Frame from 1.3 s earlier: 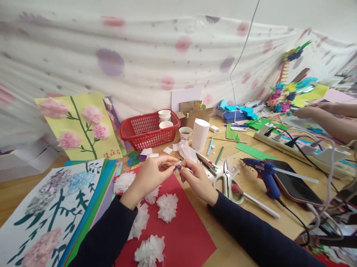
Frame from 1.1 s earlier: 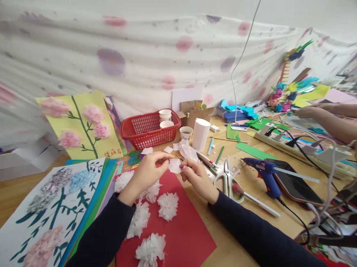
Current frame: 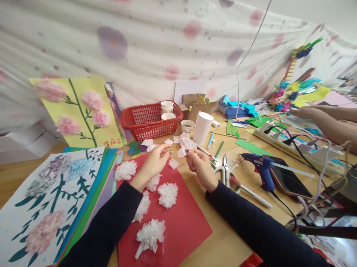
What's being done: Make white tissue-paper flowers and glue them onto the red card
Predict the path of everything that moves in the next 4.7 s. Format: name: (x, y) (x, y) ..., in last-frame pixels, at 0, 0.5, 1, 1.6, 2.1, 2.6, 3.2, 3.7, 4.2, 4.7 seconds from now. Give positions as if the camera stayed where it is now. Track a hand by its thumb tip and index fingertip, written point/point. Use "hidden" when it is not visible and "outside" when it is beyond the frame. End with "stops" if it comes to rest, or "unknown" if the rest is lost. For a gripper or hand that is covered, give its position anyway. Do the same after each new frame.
small stack of white tissue squares: (182, 153) (182, 154) (183, 153) (197, 165) (198, 163) (197, 164) (183, 156) (177, 155) stops
left hand: (171, 153)/(173, 147) (178, 153)/(179, 153) (178, 152)/(174, 155) (179, 152)/(172, 149) (183, 157)/(188, 156) (181, 155)/(185, 158) (180, 150)/(181, 151) (174, 138)/(171, 141) (176, 117)/(167, 137) (224, 147)/(217, 159)
right hand: (185, 151)/(190, 159) (187, 149)/(183, 158) (188, 151)/(192, 175) (199, 142)/(192, 167) (204, 140)/(192, 164) (198, 144)/(189, 164) (182, 156)/(184, 159) (181, 157)/(185, 160) (180, 158)/(183, 160) unknown

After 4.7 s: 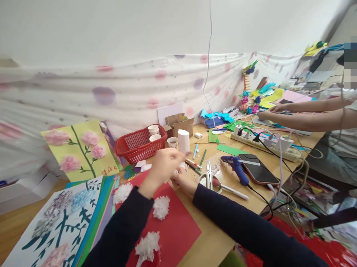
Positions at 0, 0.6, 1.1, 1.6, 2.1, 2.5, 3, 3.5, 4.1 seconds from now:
left hand: (188, 156)/(186, 166) (165, 166)/(164, 168) (168, 171)/(161, 173) (170, 174)/(161, 174) (164, 168)/(166, 168) (159, 166)/(163, 166) (165, 167)/(164, 170) (158, 166)/(157, 169) (165, 168)/(166, 164)

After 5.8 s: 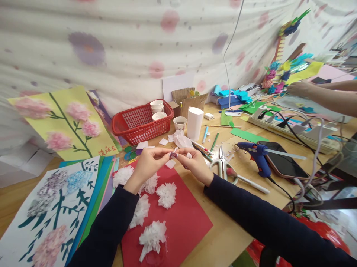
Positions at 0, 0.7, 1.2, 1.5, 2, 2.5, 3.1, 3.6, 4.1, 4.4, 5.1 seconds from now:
small stack of white tissue squares: (175, 152) (171, 152) (174, 154) (174, 158) (181, 154) (183, 156) (174, 153) (174, 153) (174, 158) (172, 155) (175, 152)
single white tissue square: hidden hidden (164, 152) (164, 155) (167, 155) (171, 155) (172, 160) stops
left hand: (172, 154)/(175, 153) (163, 149)/(165, 149) (156, 152)/(158, 151) (156, 156)/(159, 157) (176, 158)/(177, 155) (169, 150)/(163, 144) (173, 151)/(171, 152) (172, 156)/(166, 158) (175, 160)/(166, 159) (170, 153)/(172, 156) (165, 146)/(160, 148)
right hand: (173, 152)/(174, 156) (176, 154)/(176, 157) (180, 156)/(180, 160) (178, 160)/(182, 162) (187, 137)/(177, 146) (179, 150)/(178, 147) (174, 153)/(180, 157) (176, 150)/(181, 156) (175, 156)/(177, 157) (174, 155)/(175, 157) (179, 153)/(181, 154)

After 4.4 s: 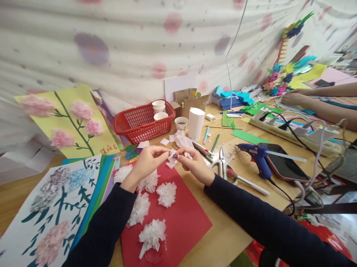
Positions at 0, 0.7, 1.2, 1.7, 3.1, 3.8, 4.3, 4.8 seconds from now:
left hand: (171, 153)/(173, 155) (166, 145)/(161, 148) (164, 146)/(166, 145) (170, 152)/(175, 153) (173, 150)/(178, 152) (172, 151)/(179, 151) (173, 150)/(173, 153) (162, 146)/(160, 148)

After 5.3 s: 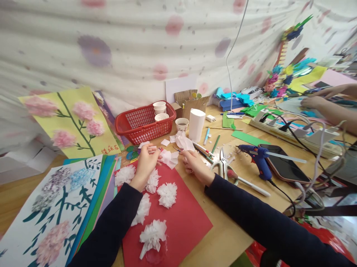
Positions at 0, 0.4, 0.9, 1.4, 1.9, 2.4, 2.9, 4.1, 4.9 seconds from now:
small stack of white tissue squares: (175, 156) (181, 157) (181, 157) (180, 156) (177, 158) (176, 158) (177, 158) (176, 152) (182, 147)
left hand: (160, 150)/(155, 145) (178, 161)/(179, 159) (175, 157)/(178, 157) (175, 156)/(176, 159) (173, 154)/(168, 156) (177, 159)/(170, 163) (177, 159)/(172, 158) (174, 153)/(170, 152) (165, 146)/(159, 145)
right hand: (180, 151)/(180, 155) (182, 144)/(173, 151) (180, 146)/(175, 152) (180, 146)/(176, 152) (181, 159)/(176, 153) (175, 158)/(181, 160) (176, 155)/(179, 158) (178, 153)/(179, 156) (185, 149)/(191, 153)

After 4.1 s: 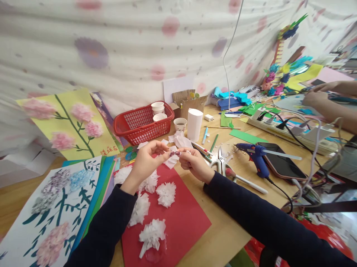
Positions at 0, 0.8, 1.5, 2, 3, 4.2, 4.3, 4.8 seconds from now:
small stack of white tissue squares: (173, 152) (180, 146) (175, 151) (175, 151) (174, 152) (173, 151) (171, 152) (172, 156)
left hand: (172, 153)/(168, 152) (163, 146)/(157, 145) (174, 154)/(176, 150) (170, 152)/(175, 150) (171, 154)/(169, 154) (170, 154)/(170, 144) (171, 154)/(170, 145) (171, 157)/(168, 148)
right hand: (176, 153)/(177, 156) (183, 148)/(189, 152) (177, 151)/(178, 155) (177, 149)/(177, 155) (175, 149)/(175, 157) (174, 151)/(176, 158) (173, 150)/(177, 160) (174, 152)/(174, 155)

